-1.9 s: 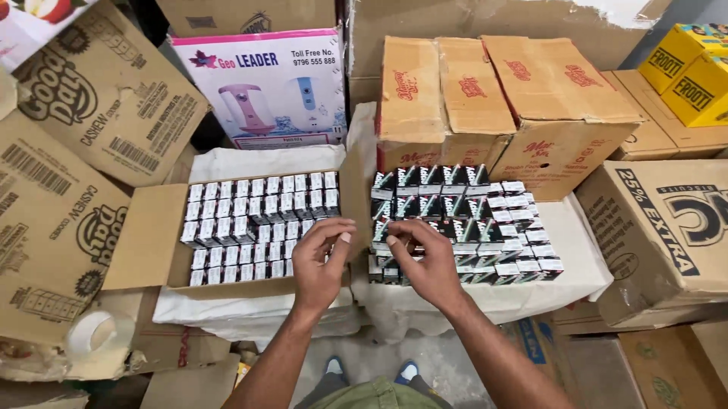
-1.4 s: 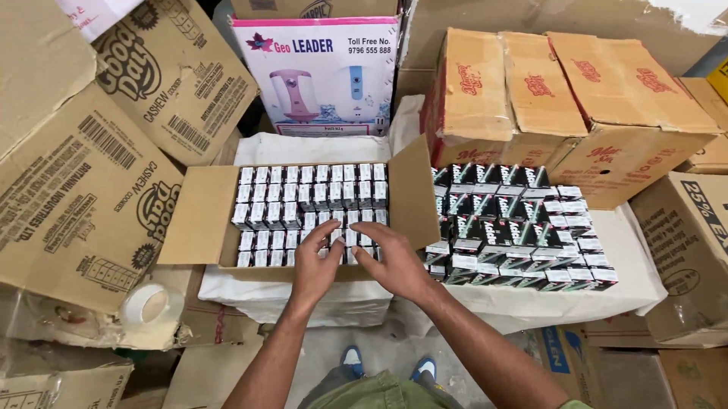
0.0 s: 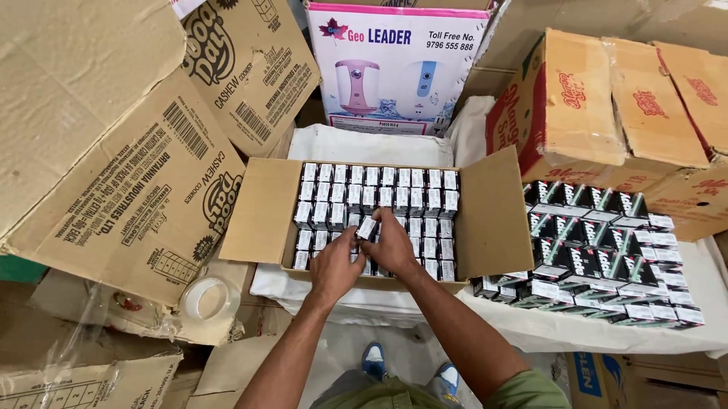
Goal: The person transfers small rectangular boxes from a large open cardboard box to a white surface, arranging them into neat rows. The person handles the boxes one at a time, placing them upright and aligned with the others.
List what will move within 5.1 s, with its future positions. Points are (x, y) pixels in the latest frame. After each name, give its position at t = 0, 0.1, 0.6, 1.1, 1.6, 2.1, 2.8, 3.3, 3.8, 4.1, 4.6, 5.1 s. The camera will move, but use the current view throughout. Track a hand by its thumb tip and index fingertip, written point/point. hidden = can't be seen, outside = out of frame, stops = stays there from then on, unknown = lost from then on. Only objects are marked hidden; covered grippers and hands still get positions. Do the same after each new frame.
small black and white box: (366, 228) (370, 227) (431, 215) (581, 232) (710, 287) (711, 285) (684, 281) (673, 276) stops
left hand: (361, 255)/(356, 227) (365, 256)/(359, 227) (427, 238)/(421, 209) (586, 258)/(587, 222) (722, 323)/(712, 269) outside/(710, 287) outside/(713, 288) outside (611, 279)/(617, 260) (486, 267)/(490, 258) (360, 260)/(357, 242) (336, 250)/(331, 225)
right hand: (361, 245)/(373, 219) (366, 245)/(377, 220) (428, 231)/(446, 201) (581, 253)/(613, 220) (717, 304)/outside (708, 292)/outside (683, 298)/(696, 276) outside (619, 271)/(627, 247) (528, 267)/(525, 246) (386, 260)/(380, 238) (342, 229)/(343, 204)

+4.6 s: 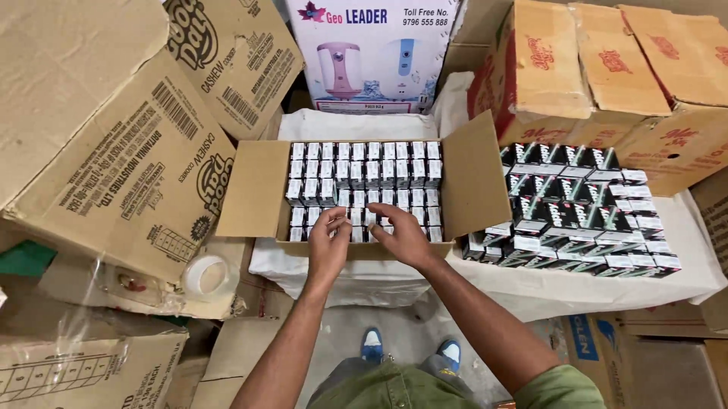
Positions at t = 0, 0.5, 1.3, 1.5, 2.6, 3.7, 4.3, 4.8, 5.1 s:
small black and white box: (328, 190) (327, 191) (330, 197) (339, 200) (631, 211) (693, 255) (681, 249) (667, 237) (659, 230)
left hand: (349, 226)/(346, 210) (327, 222)/(321, 199) (328, 221)/(318, 196) (333, 216)/(330, 194) (623, 226)/(634, 194) (715, 287)/(688, 245) (683, 259)/(695, 230) (652, 230)/(676, 203) (567, 198)/(575, 165)
right hand: (375, 226)/(368, 206) (333, 202)/(332, 179) (323, 201)/(337, 182) (332, 205)/(345, 185) (646, 229)/(667, 194) (669, 260)/(677, 233) (692, 253)/(693, 233) (654, 215)/(650, 193) (587, 187)/(585, 161)

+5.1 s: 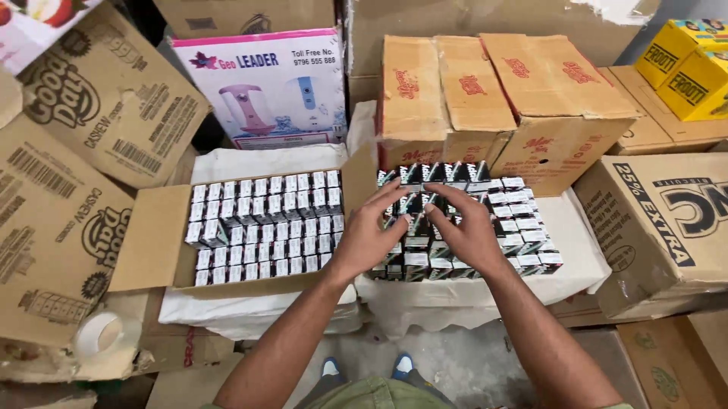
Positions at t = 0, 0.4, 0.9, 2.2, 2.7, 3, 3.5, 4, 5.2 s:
small black and white box: (214, 232) (214, 232) (214, 232) (230, 230) (315, 192) (395, 197) (497, 227) (560, 197) (543, 182)
left hand: (407, 220)/(411, 189) (304, 240)/(302, 212) (219, 248)/(216, 241) (226, 231)/(229, 241) (314, 188)/(311, 187) (394, 194)/(390, 192) (502, 223)/(493, 216) (552, 172)/(543, 191) (547, 165)/(533, 168)
right hand: (431, 206)/(425, 183) (325, 216)/(319, 197) (247, 248)/(242, 225) (217, 241)/(220, 220) (307, 207)/(322, 190) (390, 212)/(411, 180) (491, 243)/(514, 212) (551, 205)/(570, 185) (547, 191)/(557, 177)

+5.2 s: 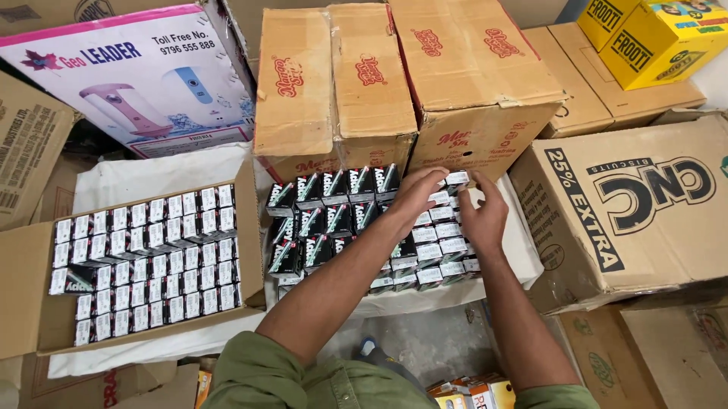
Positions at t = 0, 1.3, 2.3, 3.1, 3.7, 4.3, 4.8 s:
small black and white box: (66, 282) (66, 282) (67, 283) (118, 251) (318, 216) (456, 220) (475, 189)
left hand: (447, 168)/(441, 165) (130, 299)/(143, 271) (41, 314)/(30, 288) (85, 282)/(72, 252) (293, 251)/(292, 215) (441, 236)/(453, 209) (455, 201)/(449, 180)
right hand: (459, 191)/(470, 173) (148, 283)/(134, 267) (43, 311)/(36, 274) (70, 282)/(84, 241) (300, 244)/(313, 206) (442, 239)/(463, 205) (464, 199)/(480, 175)

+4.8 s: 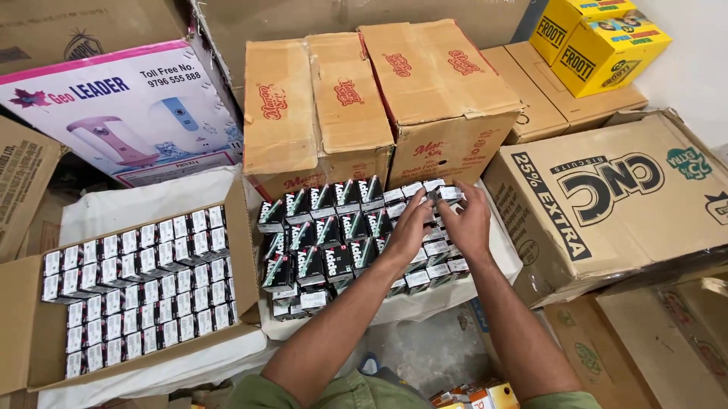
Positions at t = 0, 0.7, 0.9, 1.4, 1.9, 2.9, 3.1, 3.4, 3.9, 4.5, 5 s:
small black and white box: (217, 240) (217, 240) (217, 240) (217, 240) (217, 240) (211, 236) (217, 236) (219, 236) (219, 249) (216, 255) (341, 256)
left hand: (431, 206)/(425, 187) (426, 202)/(425, 187) (427, 208)/(435, 188) (396, 236)/(411, 203) (254, 266)/(257, 227) (179, 293)/(184, 264) (190, 285)/(196, 257) (196, 285)/(202, 255) (189, 274)/(201, 259) (198, 270)/(216, 249) (321, 255)/(335, 266)
right hand: (441, 204)/(454, 182) (429, 207)/(442, 184) (434, 209)/(448, 186) (423, 223)/(432, 186) (298, 244)/(290, 206) (201, 259)/(200, 238) (207, 253)/(200, 231) (212, 253)/(205, 225) (211, 276)/(201, 245) (192, 283)/(176, 250) (331, 277)/(333, 232)

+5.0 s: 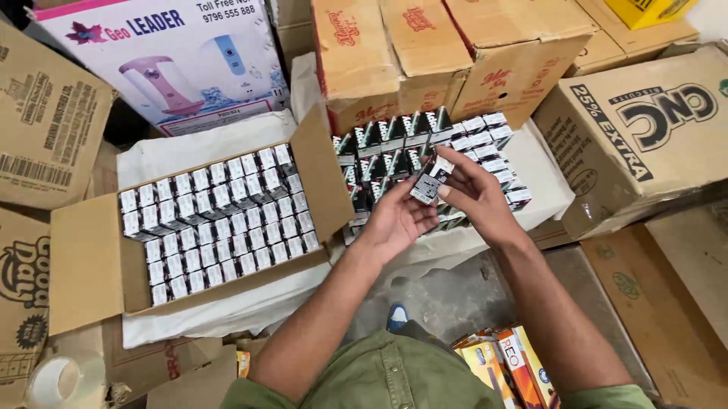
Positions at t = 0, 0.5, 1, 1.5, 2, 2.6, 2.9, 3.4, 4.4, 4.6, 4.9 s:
small black and white box: (431, 180) (529, 165) (522, 140) (510, 144) stops
small black and white box: (272, 180) (272, 180) (272, 180) (272, 180) (272, 180) (272, 180) (272, 180) (272, 180) (273, 184) (275, 191) (279, 202)
left hand: (415, 178)/(427, 188) (495, 167)/(500, 180) (531, 182)/(528, 151) (513, 190)/(509, 164) (520, 178)/(528, 148) (418, 166)/(429, 135) (332, 179)/(338, 154) (262, 208)/(259, 187) (268, 201)/(279, 202) (265, 204)/(276, 204) (265, 200)/(269, 200)
right hand: (439, 190)/(439, 147) (524, 181)/(542, 148) (518, 154)/(534, 126) (506, 158)/(520, 132) (521, 156)/(529, 127) (435, 168)/(433, 137) (343, 191)/(331, 161) (263, 216)/(253, 194) (272, 205)/(261, 176) (278, 206)/(263, 184) (285, 216)/(257, 189)

